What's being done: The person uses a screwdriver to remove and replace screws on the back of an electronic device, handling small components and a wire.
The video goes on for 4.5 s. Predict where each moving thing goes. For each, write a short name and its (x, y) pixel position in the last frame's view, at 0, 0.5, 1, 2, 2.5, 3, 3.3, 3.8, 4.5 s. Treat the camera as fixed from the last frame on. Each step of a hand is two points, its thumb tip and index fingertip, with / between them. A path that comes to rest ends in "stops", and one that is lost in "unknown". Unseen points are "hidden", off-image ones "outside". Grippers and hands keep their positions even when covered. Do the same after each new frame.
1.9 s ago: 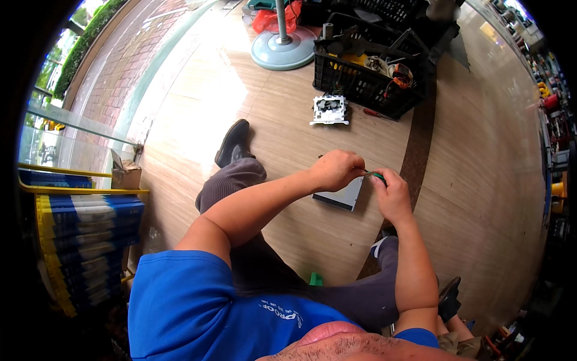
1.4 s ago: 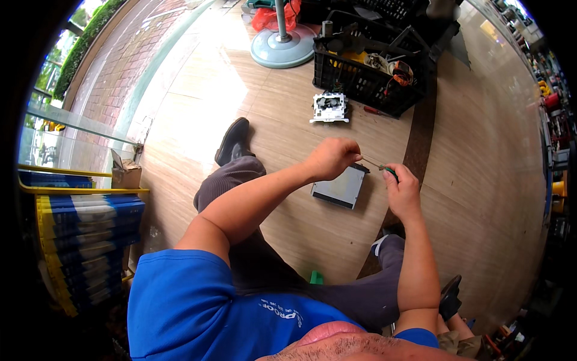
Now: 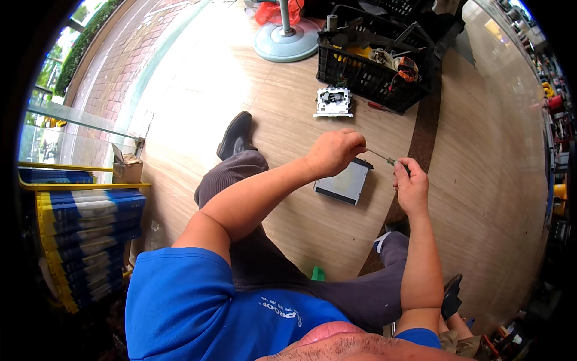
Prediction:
green-handled screwdriver: (389, 161) (390, 162) (390, 157) (390, 159) (387, 162) (378, 166) (380, 165) (387, 164) (377, 167)
left hand: (364, 150)/(359, 147) (363, 151)/(359, 149) (360, 143)/(359, 140) (361, 143)/(356, 141) (362, 154)/(358, 151) (368, 166)/(365, 161) (368, 166)/(367, 162) (361, 154)/(360, 153) (366, 166)/(366, 163)
right hand: (395, 163)/(395, 164) (393, 166)/(396, 163) (397, 163)/(397, 164) (398, 163)/(397, 163) (394, 163)/(392, 165) (380, 169)/(383, 167) (381, 169)/(383, 166) (393, 168)/(393, 166) (385, 165)/(383, 174)

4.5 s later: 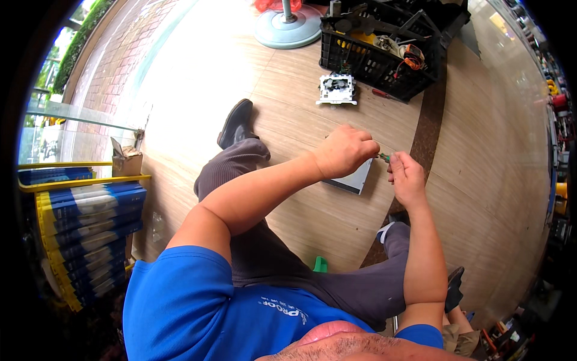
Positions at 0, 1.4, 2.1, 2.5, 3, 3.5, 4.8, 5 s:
green-handled screwdriver: (383, 156) (401, 146) (397, 150) (394, 148) (395, 151) (385, 153) (397, 150) (391, 153)
left hand: (372, 156)/(372, 152) (364, 133)/(363, 131) (367, 142)/(365, 138) (368, 139)/(365, 136) (368, 143)/(364, 140) (371, 150)/(363, 146) (365, 132)/(359, 130) (368, 135)/(362, 134)
right hand: (391, 155)/(389, 163) (415, 150)/(410, 155) (417, 147)/(405, 161) (407, 149)/(401, 154) (397, 156)/(398, 154) (386, 158)/(389, 156) (402, 156)/(403, 152) (395, 158)/(397, 155)

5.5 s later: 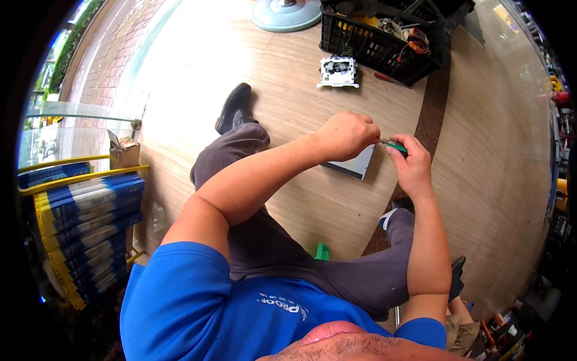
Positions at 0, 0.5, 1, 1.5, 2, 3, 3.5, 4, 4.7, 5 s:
green-handled screwdriver: (388, 143) (387, 143) (394, 140) (404, 138) (393, 138) (397, 135) (400, 136) (399, 138) (392, 140) (390, 140)
left hand: (376, 142)/(371, 137) (376, 145)/(373, 141) (374, 133)/(370, 130) (368, 115)/(363, 114) (377, 132)/(371, 127) (374, 123)/(366, 120) (371, 119)/(363, 116) (373, 122)/(366, 118) (378, 136)/(373, 130) (379, 140)/(373, 134)
right hand: (390, 148)/(394, 140) (387, 149)/(392, 142) (396, 144)/(398, 140) (410, 143)/(413, 140) (396, 141)/(398, 139) (401, 140)/(402, 136) (404, 141)/(406, 138) (403, 141)/(406, 138) (396, 143)/(398, 139) (391, 143)/(393, 140)

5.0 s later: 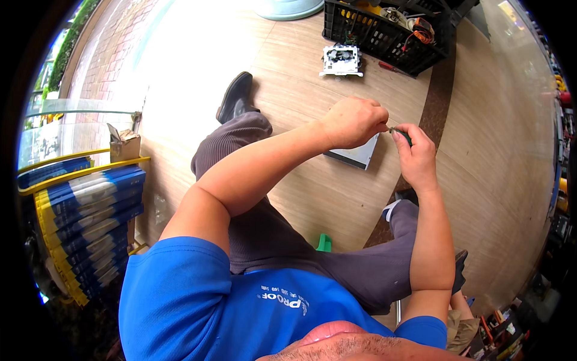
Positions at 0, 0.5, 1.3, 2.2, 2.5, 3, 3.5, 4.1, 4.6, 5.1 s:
green-handled screwdriver: (395, 130) (396, 129) (407, 126) (408, 128) (409, 129) (405, 129) (400, 129) (399, 131) (405, 129) (409, 127)
left hand: (383, 129)/(378, 123) (384, 128)/(374, 122) (378, 111)/(373, 108) (379, 112)/(375, 109) (381, 117)/(377, 113) (383, 121)/(376, 117) (386, 127)/(379, 120) (388, 128)/(378, 122) (385, 120)/(377, 116) (383, 114)/(377, 109)
right hand: (396, 133)/(398, 129) (396, 134)/(398, 127) (411, 131)/(413, 125) (412, 132)/(413, 128) (412, 132)/(414, 129) (407, 132)/(410, 129) (397, 130)/(401, 126) (399, 134)/(403, 128) (405, 133)/(408, 127) (410, 132)/(413, 125)

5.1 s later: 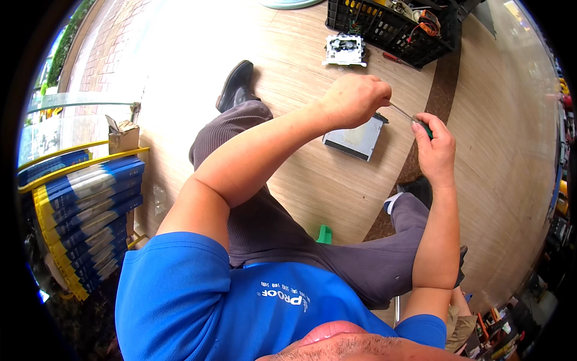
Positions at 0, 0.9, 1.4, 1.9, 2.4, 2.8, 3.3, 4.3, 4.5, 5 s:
green-handled screwdriver: (414, 119) (410, 113) (407, 115) (405, 115) (406, 116) (408, 113) (406, 114) (402, 118) stops
left hand: (388, 104)/(381, 99) (381, 93)/(376, 90) (381, 99)/(372, 95) (380, 100)/(371, 97) (380, 99)/(372, 95) (379, 93)/(373, 91) (383, 98)/(380, 94) (387, 114)/(374, 106) (389, 118)/(376, 108) (385, 111)/(375, 105)

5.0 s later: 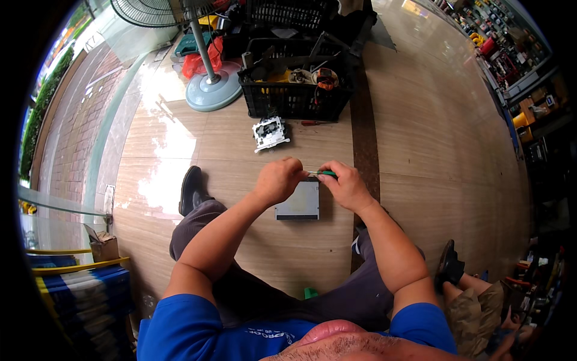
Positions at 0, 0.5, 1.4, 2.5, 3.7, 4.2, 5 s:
left hand: (305, 174)/(297, 172) (298, 170)/(292, 168) (307, 183)/(307, 180) (299, 172)/(297, 172) (291, 166)/(291, 166) (299, 171)/(296, 171) (303, 178)/(299, 177)

